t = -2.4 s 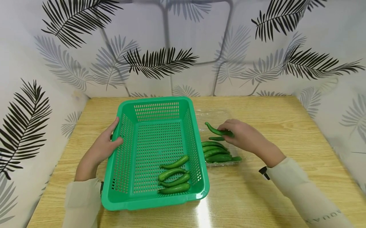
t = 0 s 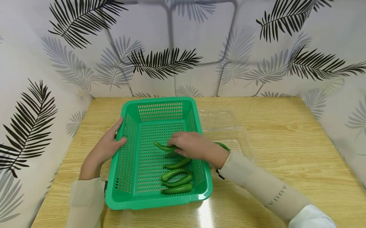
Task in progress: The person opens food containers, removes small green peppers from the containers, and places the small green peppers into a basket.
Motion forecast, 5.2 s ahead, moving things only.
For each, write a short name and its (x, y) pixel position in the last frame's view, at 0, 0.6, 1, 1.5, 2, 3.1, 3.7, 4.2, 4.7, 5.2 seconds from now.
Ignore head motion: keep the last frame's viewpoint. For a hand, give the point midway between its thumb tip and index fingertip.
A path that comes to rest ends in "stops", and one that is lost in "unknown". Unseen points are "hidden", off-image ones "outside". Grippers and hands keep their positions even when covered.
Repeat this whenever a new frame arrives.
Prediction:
pair of small green peppers: (170, 151) (171, 158) (172, 159) (176, 155) stops
small dark green pepper: (222, 158) (222, 158) (222, 158) (222, 158) (222, 158) (220, 159) (225, 145) (207, 145) (174, 164) (169, 173)
right hand: (174, 146) (179, 151) (177, 153) (179, 146) (201, 136) (220, 157) (220, 145) (205, 145) (177, 161) (174, 170)

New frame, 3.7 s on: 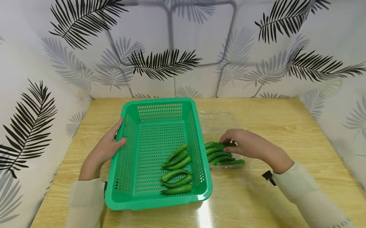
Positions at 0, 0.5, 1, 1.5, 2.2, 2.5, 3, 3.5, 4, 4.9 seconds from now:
small dark green pepper: (224, 145) (207, 145) (174, 164) (169, 174) (170, 179) (170, 180) (176, 177) stops
right hand: (220, 145) (205, 145) (177, 161) (174, 170) (179, 174) (177, 175) (177, 166) (193, 151) (221, 149) (219, 157)

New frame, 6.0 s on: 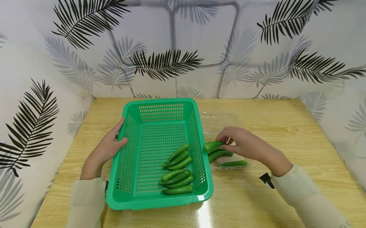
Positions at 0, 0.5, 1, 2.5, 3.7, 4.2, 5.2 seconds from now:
small plump green pepper: (214, 146) (180, 155) (170, 164) (174, 172) stops
right hand: (217, 144) (188, 150) (178, 159) (183, 145) (218, 140) stops

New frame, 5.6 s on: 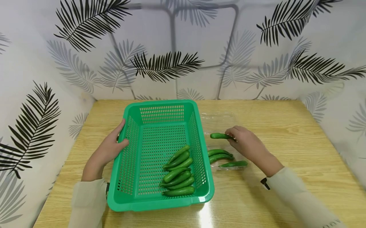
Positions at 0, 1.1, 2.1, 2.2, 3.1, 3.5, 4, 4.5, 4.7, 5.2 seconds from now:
small curved green pepper: (221, 136) (181, 133) (169, 146) (169, 147) (171, 151) stops
right hand: (224, 137) (188, 132) (178, 140) (178, 141) (176, 143) (174, 138) (188, 132) (208, 130) (215, 133) (219, 148)

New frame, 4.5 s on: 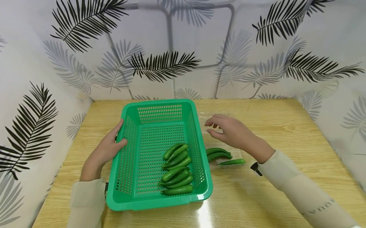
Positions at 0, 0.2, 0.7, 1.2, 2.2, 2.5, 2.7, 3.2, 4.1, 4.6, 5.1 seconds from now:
long green pepper: (217, 150) (217, 150) (214, 150) (215, 150) (199, 138) (181, 145) (172, 149) (151, 155) (134, 182) (138, 191) (139, 191)
right hand: (206, 129) (213, 132) (216, 147) (217, 147) (204, 138) (188, 144) (181, 146) (163, 151) (147, 173) (151, 181) (150, 179)

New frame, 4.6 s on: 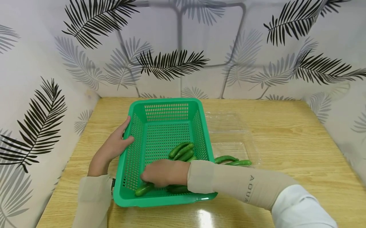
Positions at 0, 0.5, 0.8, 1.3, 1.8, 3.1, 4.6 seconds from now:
small curved green pepper: (226, 158) (226, 158) (226, 158) (226, 158) (226, 158) (226, 158) (214, 135)
right hand: (157, 179) (156, 177) (149, 174) (155, 164) (181, 146) (223, 147) (216, 135)

